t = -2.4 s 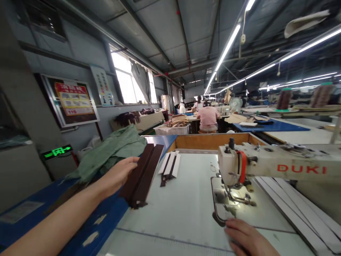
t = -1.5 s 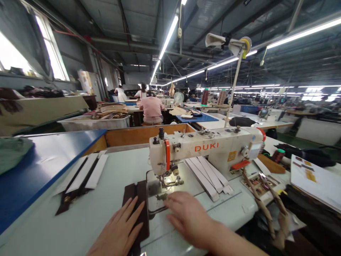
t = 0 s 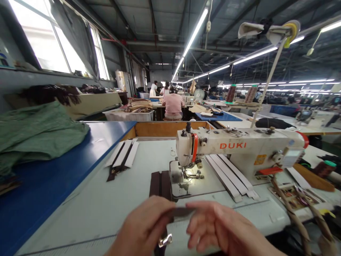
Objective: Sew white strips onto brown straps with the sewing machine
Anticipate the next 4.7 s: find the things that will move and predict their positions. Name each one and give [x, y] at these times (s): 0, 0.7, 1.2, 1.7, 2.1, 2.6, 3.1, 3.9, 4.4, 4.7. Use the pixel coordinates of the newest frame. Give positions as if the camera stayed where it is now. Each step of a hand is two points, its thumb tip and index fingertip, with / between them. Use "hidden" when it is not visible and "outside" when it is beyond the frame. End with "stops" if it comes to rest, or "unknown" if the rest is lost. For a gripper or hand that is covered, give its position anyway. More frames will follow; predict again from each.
brown zipper strap: [161, 193] [171, 225] [165, 225] [181, 215] [169, 218] [171, 217] [171, 215] [171, 211] stops
white strip with brown back: [180, 211] [158, 222] [173, 226] [171, 216] [176, 216] [178, 214] [178, 211] stops
left hand: [168, 212]/[177, 207] [165, 203]/[159, 187] [175, 196]/[177, 193] [169, 199]/[176, 191] [170, 203]/[180, 192] [171, 203]/[181, 193] [171, 200]/[182, 190] [170, 199]/[183, 187] stops

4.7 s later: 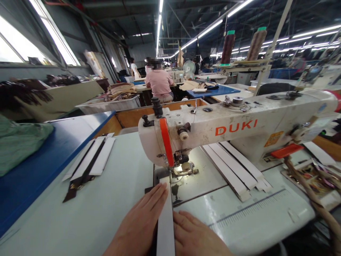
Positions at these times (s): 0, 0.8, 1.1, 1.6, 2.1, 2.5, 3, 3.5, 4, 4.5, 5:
brown zipper strap: [155, 231] [155, 231] [154, 231] [155, 248] outside [161, 239] [163, 231] [160, 237] [160, 223] stops
white strip with brown back: [166, 222] [165, 221] [166, 222] [169, 232] [167, 240] [173, 224] [174, 219] [176, 223] [176, 217] [176, 219] [176, 220]
left hand: [152, 210]/[169, 193] [152, 211]/[169, 191] [152, 211]/[169, 192] [154, 211]/[169, 192] [157, 210]/[170, 196] [164, 200]/[175, 188] [167, 194]/[176, 182] [167, 193]/[175, 182] outside outside outside
right hand: [167, 245]/[158, 238] [162, 254]/[161, 240] [162, 255]/[160, 240] outside/[175, 246] [168, 231]/[165, 225] [174, 219]/[173, 216] [174, 210]/[174, 209] [175, 210]/[173, 205] outside/[188, 253] outside outside

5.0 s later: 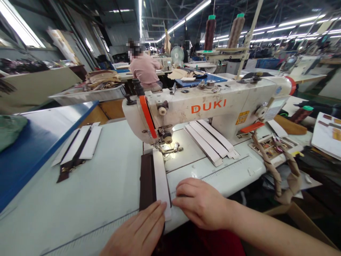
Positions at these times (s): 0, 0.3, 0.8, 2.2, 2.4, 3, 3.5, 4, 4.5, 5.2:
brown zipper strap: [148, 186] [148, 187] [148, 187] [147, 188] [147, 189] [150, 205] [151, 202] [151, 204] [147, 186] [148, 186]
left hand: [152, 233]/[167, 219] [152, 233]/[167, 219] [150, 235]/[168, 219] [154, 233]/[169, 218] [155, 233]/[169, 218] [159, 182]/[164, 171] [160, 175]/[163, 164] [160, 176]/[163, 164] [156, 223]/[169, 211] [162, 225]/[173, 210]
right hand: [182, 209]/[173, 207] [182, 210]/[173, 208] [182, 211]/[172, 209] [189, 215]/[178, 215] [183, 213]/[173, 213] [172, 217]/[170, 216] [168, 212]/[170, 213] [170, 213]/[171, 214] [174, 217]/[174, 217] [177, 213]/[174, 212]

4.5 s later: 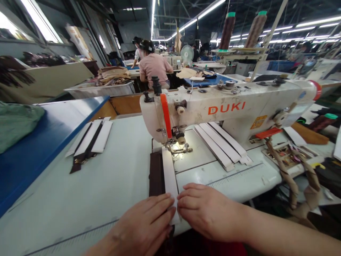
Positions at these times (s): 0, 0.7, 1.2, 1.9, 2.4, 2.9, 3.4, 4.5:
brown zipper strap: [157, 185] [158, 186] [159, 187] [158, 187] [157, 175] [157, 164] [163, 173] [124, 183]
white strip with brown back: [170, 182] [171, 182] [171, 181] [171, 182] [170, 179] [168, 163] [168, 156] [135, 174]
left hand: [166, 225]/[179, 213] [171, 227]/[182, 213] [172, 228]/[183, 214] [175, 231]/[179, 216] unknown
right hand: [184, 221]/[183, 220] [187, 216]/[184, 215] [197, 216]/[186, 213] [190, 218]/[183, 216] [184, 211]/[183, 211] [181, 182]/[178, 181] [174, 165]/[172, 161] [180, 165]/[178, 171]

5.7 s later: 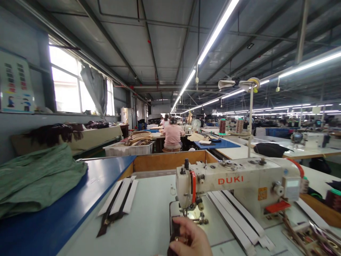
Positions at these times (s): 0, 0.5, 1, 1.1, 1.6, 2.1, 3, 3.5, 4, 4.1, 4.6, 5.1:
brown zipper strap: [174, 238] [172, 245] [171, 251] outside outside outside outside outside outside outside outside outside
white strip with brown back: hidden hidden outside outside outside outside outside outside outside outside [172, 242] [173, 239]
white strip with brown back: hidden hidden hidden hidden [231, 206] [237, 212] outside outside outside outside outside outside

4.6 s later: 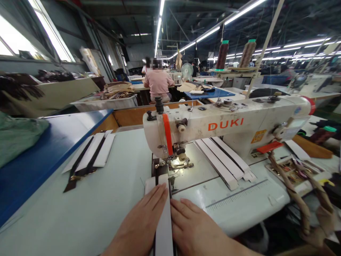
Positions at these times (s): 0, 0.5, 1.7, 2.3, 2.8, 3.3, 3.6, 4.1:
brown zipper strap: [170, 217] [171, 215] [169, 211] [171, 218] [160, 228] [161, 226] [163, 213] [163, 210]
white strip with brown back: [150, 189] [150, 187] [150, 186] [149, 188] [151, 245] [153, 245] [156, 226] [157, 221]
white strip with brown back: [164, 219] [165, 215] [164, 212] [165, 218] [167, 226] [167, 220] [170, 208] [170, 205]
left hand: [153, 212]/[168, 194] [154, 212]/[169, 194] [154, 213]/[172, 191] [155, 210]/[168, 194] [154, 206]/[170, 192] [162, 199]/[172, 188] [166, 186]/[173, 178] [166, 183]/[174, 175]
right hand: [165, 249]/[163, 220] [165, 240]/[163, 220] [169, 232]/[160, 218] [168, 244]/[162, 221] [174, 217]/[174, 216] [170, 212]/[176, 213] [172, 198]/[177, 199] [170, 193]/[177, 195]

